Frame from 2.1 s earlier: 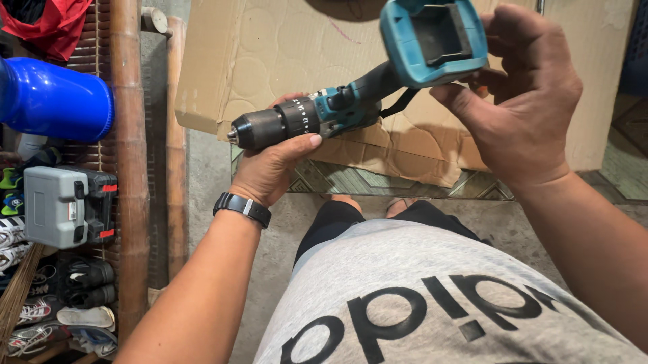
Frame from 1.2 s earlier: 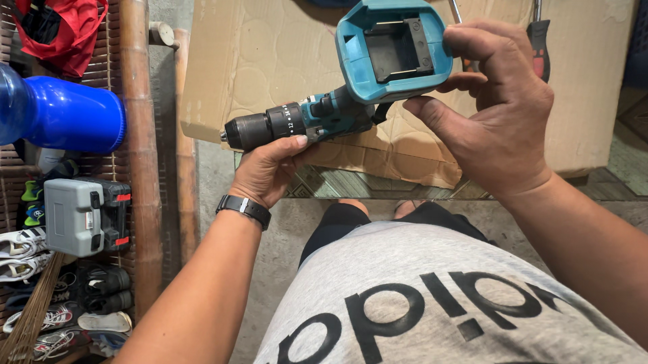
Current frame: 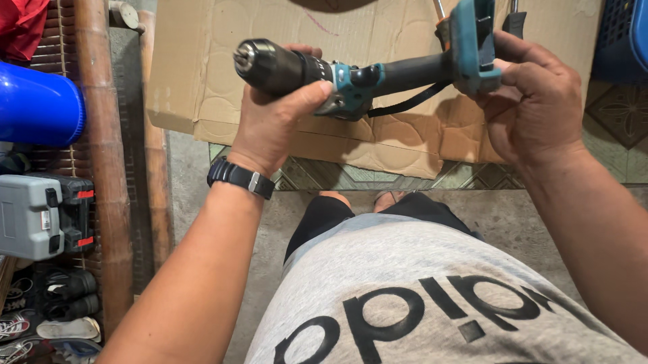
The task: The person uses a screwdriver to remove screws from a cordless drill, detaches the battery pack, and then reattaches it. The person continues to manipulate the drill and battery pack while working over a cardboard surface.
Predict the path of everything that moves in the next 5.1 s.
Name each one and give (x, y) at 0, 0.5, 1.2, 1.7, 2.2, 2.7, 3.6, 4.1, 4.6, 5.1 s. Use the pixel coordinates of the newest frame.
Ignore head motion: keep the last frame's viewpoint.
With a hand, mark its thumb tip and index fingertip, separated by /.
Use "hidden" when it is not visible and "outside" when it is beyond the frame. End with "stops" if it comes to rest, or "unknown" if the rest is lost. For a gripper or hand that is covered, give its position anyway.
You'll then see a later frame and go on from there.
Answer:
teal and black cordless drill: (373, 79) (323, 70) (308, 57) (273, 63) (291, 63) (318, 55) outside outside outside outside
left hand: (325, 90)/(312, 50) (283, 36)/(274, 26) (219, 18)/(263, 25) (228, 47)/(237, 47) (244, 13)/(259, 22) (277, 7)/outside (489, 4)/outside (467, 9)/outside (471, 2)/outside (455, 21)/outside
right hand: (506, 64)/(486, 33) (412, 81)/(392, 66) (314, 66)/(329, 58) (275, 91)/(313, 80) (316, 24)/(316, 39) outside/(338, 11) outside outside outside outside

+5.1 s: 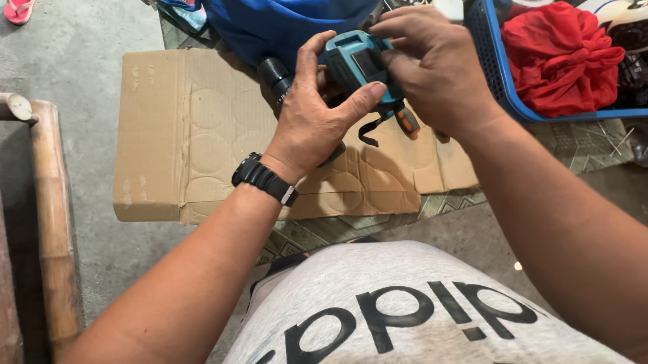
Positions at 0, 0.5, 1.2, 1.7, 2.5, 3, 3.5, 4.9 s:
teal and black cordless drill: (352, 71) (342, 72) (337, 77) (340, 82) (330, 83) (336, 106) (339, 104) (374, 129)
left hand: (377, 94)/(335, 33) (364, 95)/(325, 31) (362, 103)/(326, 37) (357, 104)/(314, 32) (343, 104)/(309, 38) (304, 131)/(292, 125) (306, 127)/(301, 125) (360, 121)/(347, 92)
right hand: (389, 53)/(384, 38) (374, 67)/(359, 49) (403, 97)/(379, 81) (367, 88)/(363, 38) (355, 95)/(359, 44) (380, 95)/(371, 30) (418, 45)/(394, 60) (436, 74)/(398, 84)

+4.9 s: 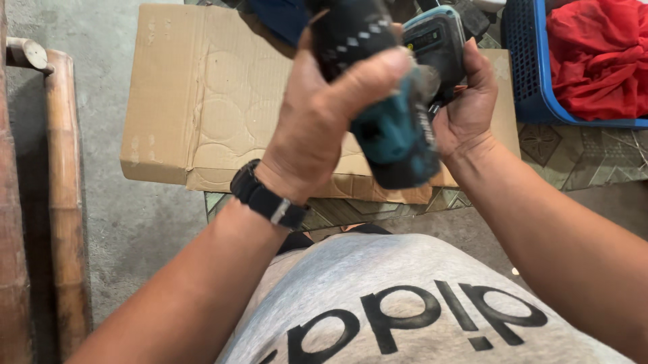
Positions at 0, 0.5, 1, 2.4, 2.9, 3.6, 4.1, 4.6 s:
teal and black cordless drill: (400, 91) (328, 86) (317, 77) (323, 78) (324, 80) (328, 87) (329, 89) (307, 60)
orange and gray screwdriver: (441, 72) (441, 72) (441, 72) (441, 72) (441, 72) (441, 72) (441, 72) (425, 63)
left hand: (392, 67)/(379, 38) (256, 36)/(271, 51) (249, 31)/(271, 40) (240, 20)/(271, 39) (239, 31)/(279, 49) (250, 39)/(278, 49) (267, 35)/(280, 47) (273, 58)/(275, 28)
right hand: (476, 37)/(430, 45) (426, 51)/(399, 58) (404, 95)/(394, 96) (412, 99)/(411, 102) (413, 100)/(413, 103) (413, 102)/(413, 105) (422, 98)/(426, 98) (436, 72)/(436, 71)

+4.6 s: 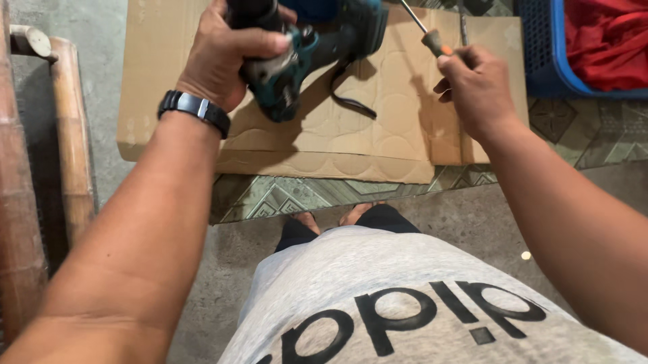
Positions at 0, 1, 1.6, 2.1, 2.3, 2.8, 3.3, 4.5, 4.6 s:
teal and black cordless drill: (309, 49) (300, 61) (297, 64) (299, 66) (303, 67) (305, 67) (303, 68) stops
orange and gray screwdriver: (432, 42) (398, 53) (334, 66) (362, 42) (361, 44) (361, 44) (355, 42) (318, 42) (314, 42)
left hand: (273, 47)/(275, 17) (291, 114)/(259, 62) (285, 111)/(255, 62) (289, 111)/(254, 73) (292, 114)/(260, 77) (294, 114)/(263, 78) (294, 115)/(263, 78) (311, 114)/(268, 67) (318, 110)/(279, 66)
right hand: (441, 61)/(442, 60) (416, 36)/(419, 24) (370, 53)/(374, 36) (404, 24)/(403, 14) (397, 30)/(397, 26) (388, 29)/(382, 32) (384, 24)/(378, 30) unknown

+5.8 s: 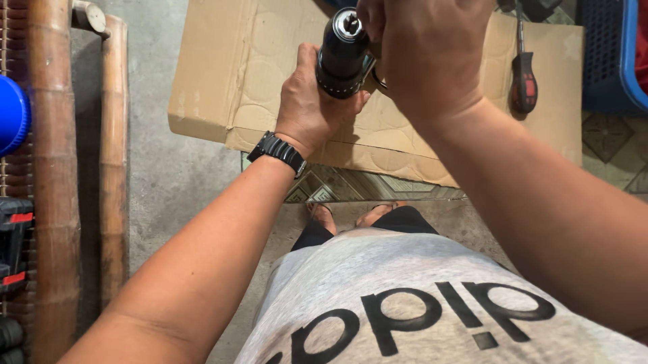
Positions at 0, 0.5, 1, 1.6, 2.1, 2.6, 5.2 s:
orange and gray screwdriver: (373, 56) (383, 40) (392, 26) (381, 53) (391, 44) hidden (393, 32)

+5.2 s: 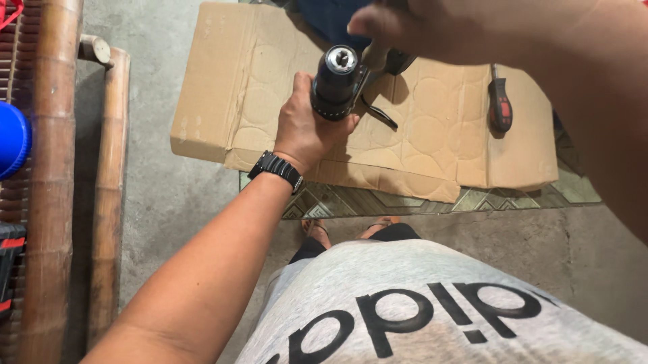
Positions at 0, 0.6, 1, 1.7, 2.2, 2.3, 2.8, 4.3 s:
teal and black cordless drill: (349, 85) (339, 83) (330, 85) (335, 76) stops
orange and gray screwdriver: (376, 56) (372, 58) (364, 70) (371, 42) (370, 43) (372, 44) (378, 36) (366, 43)
left hand: (356, 117)/(320, 85) (353, 115)/(315, 81) (344, 116)/(311, 72) stops
right hand: (361, 38)/(393, 31) (349, 32)/(394, 10) (339, 51)/(362, 25) (354, 34)/(395, 7) (351, 33)/outside (353, 37)/(381, 1) (350, 5)/(404, 13) (336, 9)/(374, 6)

